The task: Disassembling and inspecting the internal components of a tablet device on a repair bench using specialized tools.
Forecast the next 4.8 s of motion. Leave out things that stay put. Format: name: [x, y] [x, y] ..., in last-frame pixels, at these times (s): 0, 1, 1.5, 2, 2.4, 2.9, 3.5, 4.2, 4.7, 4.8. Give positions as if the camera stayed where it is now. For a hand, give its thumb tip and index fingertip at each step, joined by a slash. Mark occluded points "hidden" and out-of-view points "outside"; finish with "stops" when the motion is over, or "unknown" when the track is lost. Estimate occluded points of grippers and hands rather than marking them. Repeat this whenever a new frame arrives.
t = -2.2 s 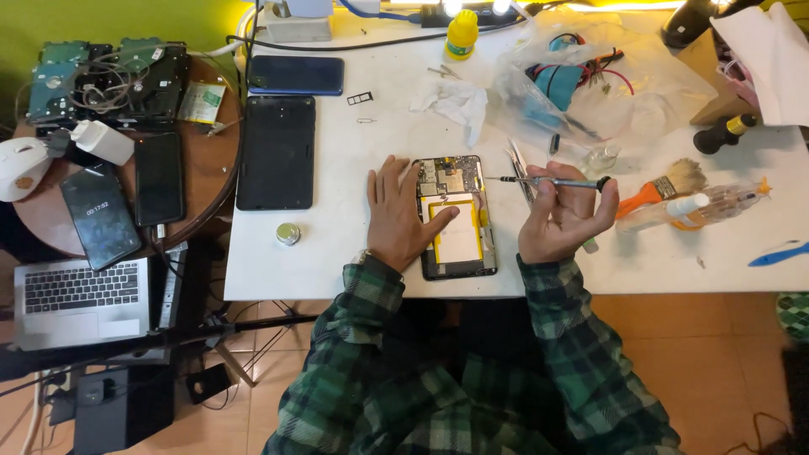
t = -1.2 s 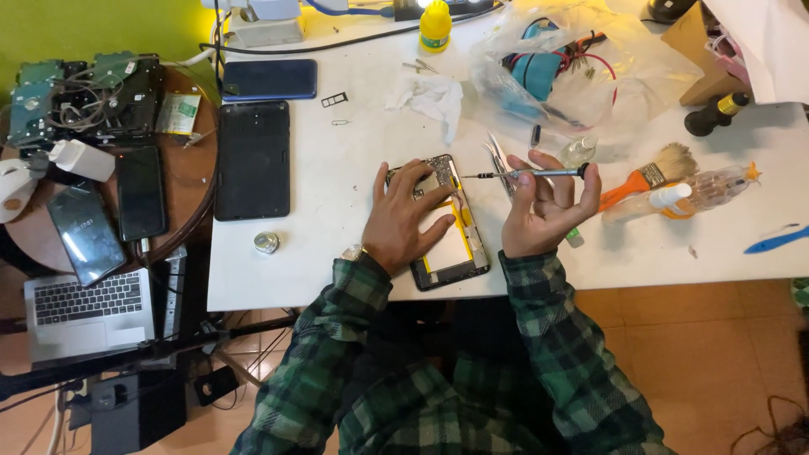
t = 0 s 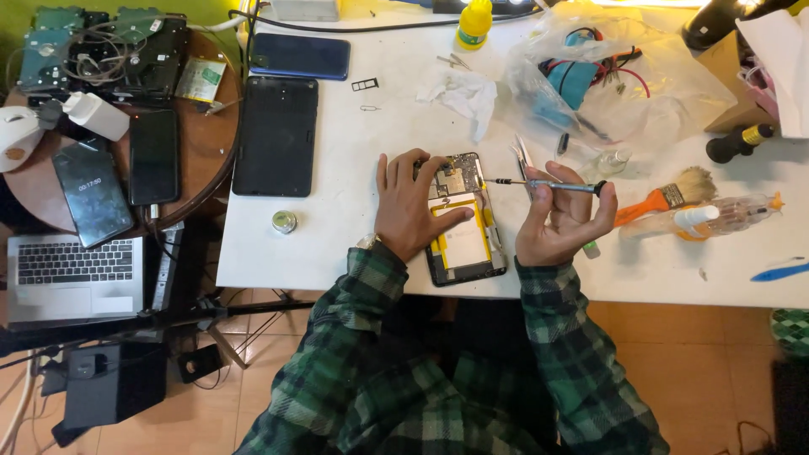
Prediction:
precision screwdriver: [546, 183] [555, 182] [558, 182] [556, 182] [556, 181] [559, 180] [534, 137] [513, 137] stops
left hand: [473, 212]/[444, 162] [467, 207]/[433, 155] [422, 197]/[427, 157] [428, 200]/[425, 162] [428, 199]/[424, 164] [433, 202]/[426, 165] stops
right hand: [547, 186]/[621, 188] [560, 184]/[635, 187] [560, 181]/[637, 183] [561, 180]/[636, 183] [560, 180]/[636, 183] [561, 181]/[634, 183] [544, 137]/[610, 127] [527, 134]/[579, 106] [520, 135]/[571, 107] [518, 135]/[571, 106]

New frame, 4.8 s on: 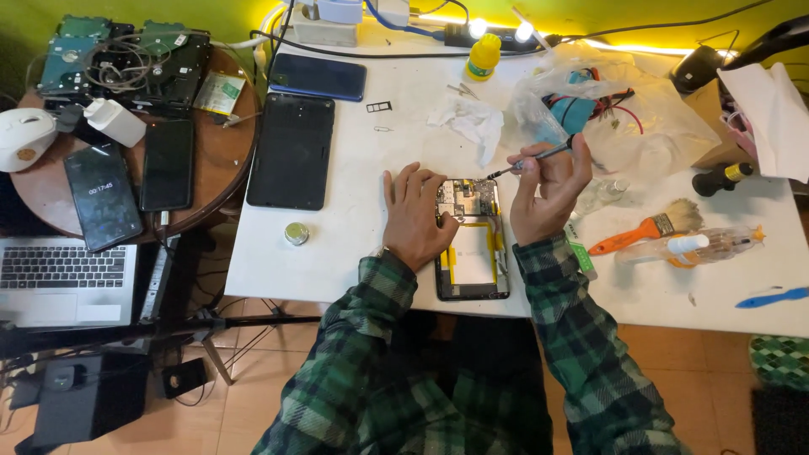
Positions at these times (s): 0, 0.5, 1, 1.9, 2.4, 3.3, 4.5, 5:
precision screwdriver: [526, 162] [522, 161] [521, 160] [509, 143] stops
left hand: [444, 218]/[445, 181] [444, 218]/[444, 180] [444, 218]/[445, 180] [446, 219]/[447, 180] [446, 220]/[445, 181] [445, 220]/[446, 182] [431, 215]/[432, 168] [427, 213]/[427, 166]
right hand: [533, 161]/[584, 137] [524, 159]/[573, 134] [524, 157]/[571, 132] [498, 134]/[529, 100] [509, 135]/[525, 96] [507, 134]/[538, 99] [498, 147]/[540, 102] [514, 148]/[544, 99]

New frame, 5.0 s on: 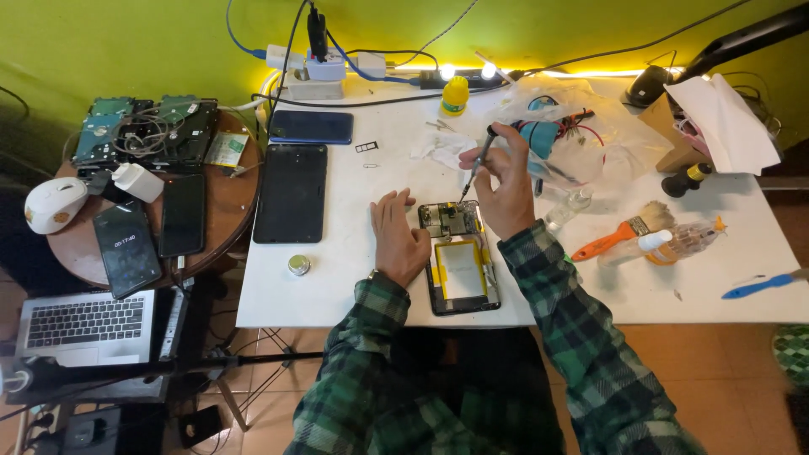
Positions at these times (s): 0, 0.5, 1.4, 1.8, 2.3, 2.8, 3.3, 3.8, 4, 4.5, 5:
precision screwdriver: [477, 164] [479, 166] [485, 163] [484, 161] [468, 162] [474, 166] [474, 165] [470, 166] [460, 173] [455, 172] [453, 169]
left hand: [416, 236]/[410, 193] [417, 234]/[411, 193] [418, 233]/[414, 193] [431, 224]/[422, 200] [417, 210]/[414, 213] [397, 216]/[397, 213] [396, 217]/[397, 211] [406, 215]/[403, 209] [438, 230]/[432, 209] [461, 250]/[439, 208] [442, 220]/[423, 203]
right hand: [481, 168]/[497, 125] [476, 164]/[502, 126] [487, 167]/[514, 121] [489, 163]/[524, 117] [470, 165]/[510, 121] [471, 172]/[502, 130] [473, 172]/[504, 130] [468, 170]/[494, 132] [457, 172]/[478, 138] [447, 167]/[470, 135] [451, 161]/[469, 130]

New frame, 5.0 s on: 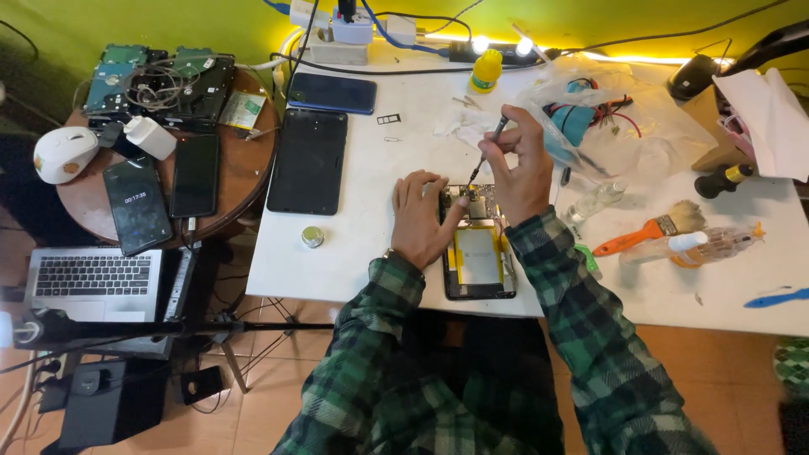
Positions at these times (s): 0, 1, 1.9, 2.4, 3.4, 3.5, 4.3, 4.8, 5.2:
left hand: [467, 203]/[446, 183] [432, 186]/[433, 175] [415, 185]/[426, 174] [457, 208]/[447, 185] stops

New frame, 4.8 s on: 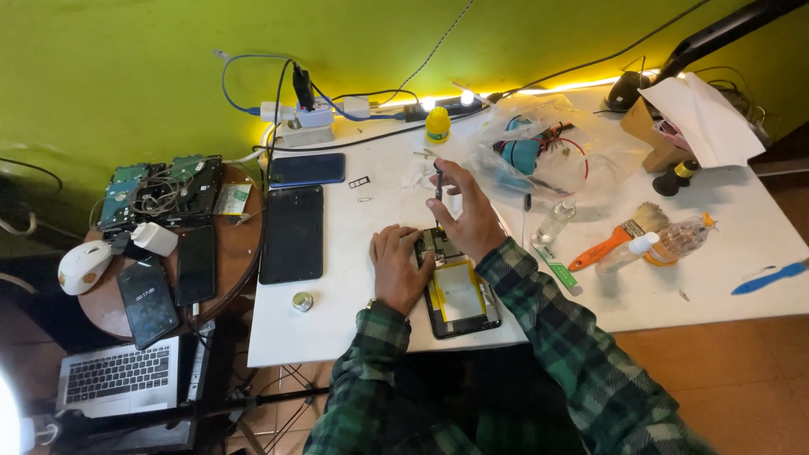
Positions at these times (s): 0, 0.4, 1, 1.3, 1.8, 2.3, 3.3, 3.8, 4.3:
precision screwdriver: [439, 196] [441, 196] [442, 193] [451, 186] [454, 225] [462, 226] [482, 219] [497, 238] [492, 263]
tablet circuit board: [444, 245] [444, 245] [444, 245] [444, 245] [443, 244] [440, 242] [439, 234] [450, 240] [451, 269]
left hand: [431, 254]/[421, 234] [431, 255]/[421, 234] [430, 253]/[420, 234] [432, 253]/[425, 233] [433, 254]/[424, 233] [432, 252]/[422, 230] [404, 247]/[409, 227] [408, 240]/[415, 234] [413, 245]/[412, 234]
right hand: [429, 200]/[441, 159] [434, 197]/[445, 160] [445, 193]/[455, 154] [452, 188]/[466, 146] [437, 229]/[439, 225] [444, 241]/[448, 219] [472, 221]/[469, 218] [484, 237]/[481, 234] [485, 269]/[477, 255]

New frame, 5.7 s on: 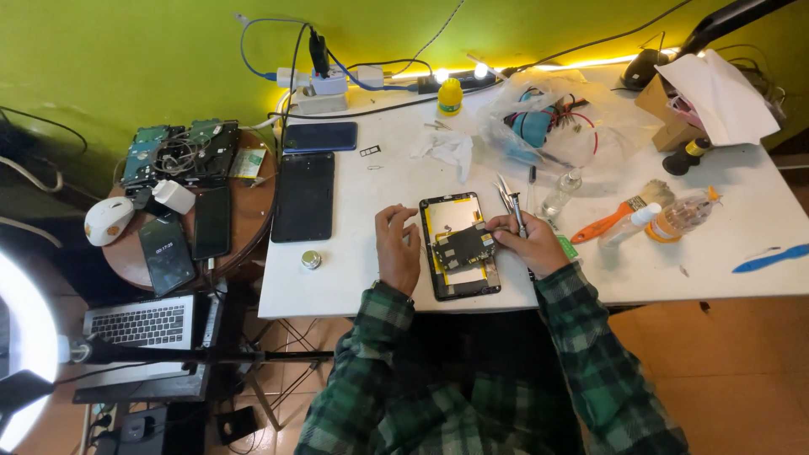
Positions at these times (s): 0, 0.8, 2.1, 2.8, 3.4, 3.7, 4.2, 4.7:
tablet circuit board: [464, 246] [468, 248] [464, 246] [465, 247] [465, 245] [464, 246] [465, 246] [465, 230]
left hand: [414, 229]/[416, 213] [437, 243]/[440, 230] [429, 237]/[433, 226] stops

